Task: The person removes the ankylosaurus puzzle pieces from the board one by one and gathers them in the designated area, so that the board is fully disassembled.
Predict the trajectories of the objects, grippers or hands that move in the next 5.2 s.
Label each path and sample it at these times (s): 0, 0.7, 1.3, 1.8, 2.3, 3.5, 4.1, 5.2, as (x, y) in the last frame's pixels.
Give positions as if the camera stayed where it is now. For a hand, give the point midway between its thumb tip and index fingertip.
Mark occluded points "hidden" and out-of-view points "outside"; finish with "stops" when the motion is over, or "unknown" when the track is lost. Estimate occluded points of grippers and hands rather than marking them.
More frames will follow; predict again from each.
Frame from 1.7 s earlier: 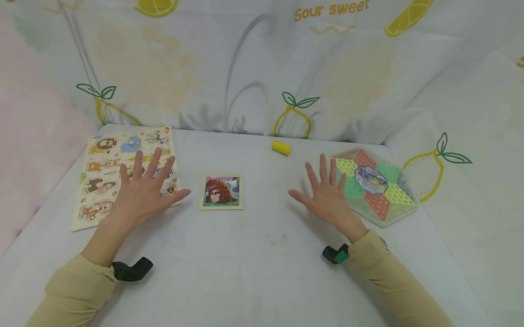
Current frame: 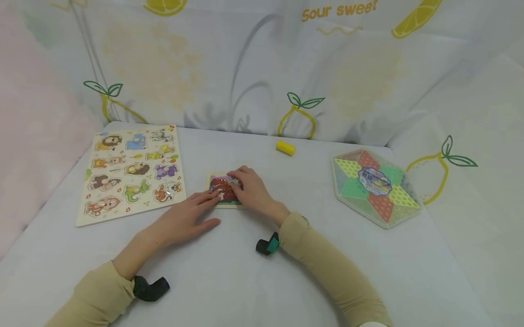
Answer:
pink and brown corner puzzle piece: (218, 182) (216, 181) (216, 180) (217, 179) (219, 178) (255, 170) (258, 177) (257, 179)
right hand: (225, 179) (212, 180) (213, 179) (211, 177) (213, 178) (250, 166) (252, 174) (253, 176)

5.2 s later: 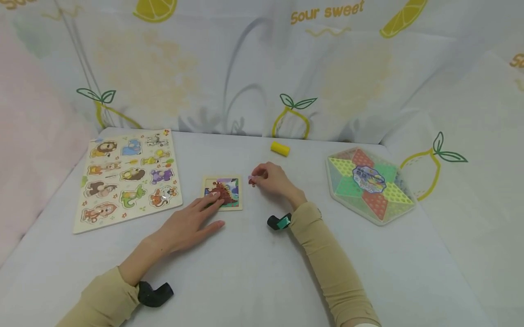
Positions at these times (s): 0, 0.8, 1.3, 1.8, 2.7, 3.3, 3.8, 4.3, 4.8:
right hand: (248, 178) (247, 176) (222, 174) (216, 182) stops

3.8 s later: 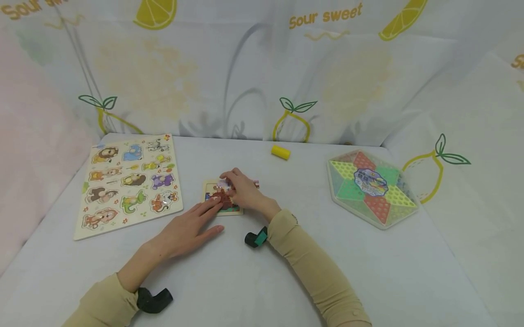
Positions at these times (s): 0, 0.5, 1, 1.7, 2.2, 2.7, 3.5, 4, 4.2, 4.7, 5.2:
purple and brown edge puzzle piece: (224, 187) (224, 186) (223, 185) (225, 186) (271, 178) (268, 183) stops
left hand: (217, 216) (217, 215) (217, 216) (227, 215) (228, 215) unknown
right hand: (218, 186) (219, 188) (218, 186) (223, 186) (268, 176) (266, 181) (266, 182) (266, 183) (267, 184) (266, 182) (246, 170)

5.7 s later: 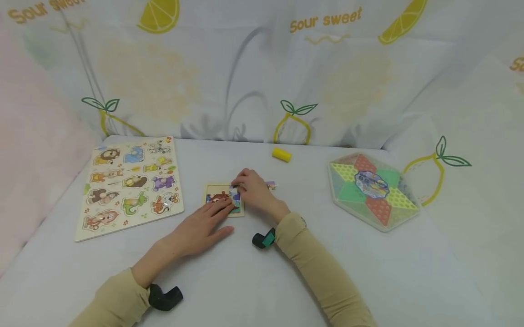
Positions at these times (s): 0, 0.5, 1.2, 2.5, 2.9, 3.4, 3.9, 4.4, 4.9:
white and green corner puzzle piece: (235, 190) (235, 191) (234, 190) (234, 189) (234, 189) (242, 183) (287, 177) (286, 185) (287, 186)
right hand: (230, 187) (229, 189) (229, 190) (228, 190) (228, 190) (239, 180) (284, 174) (283, 182) (283, 182)

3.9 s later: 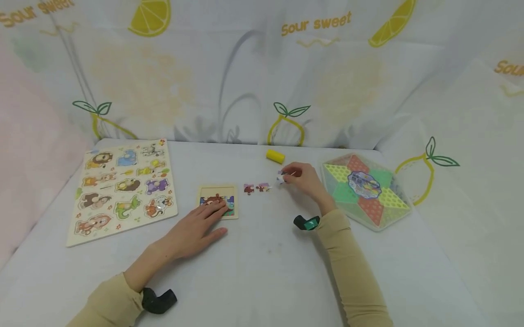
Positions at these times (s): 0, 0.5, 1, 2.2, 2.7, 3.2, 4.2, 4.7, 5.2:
right hand: (278, 175) (277, 184) (277, 183) (276, 184) (261, 178) (199, 198) stops

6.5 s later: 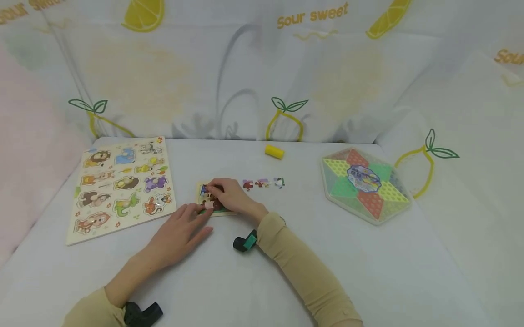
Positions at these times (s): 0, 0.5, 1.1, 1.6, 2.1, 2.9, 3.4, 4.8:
blue and brown edge puzzle piece: (206, 192) (206, 193) (248, 186) (251, 194) stops
right hand: (201, 189) (203, 191) (245, 185) (250, 192) (248, 196) stops

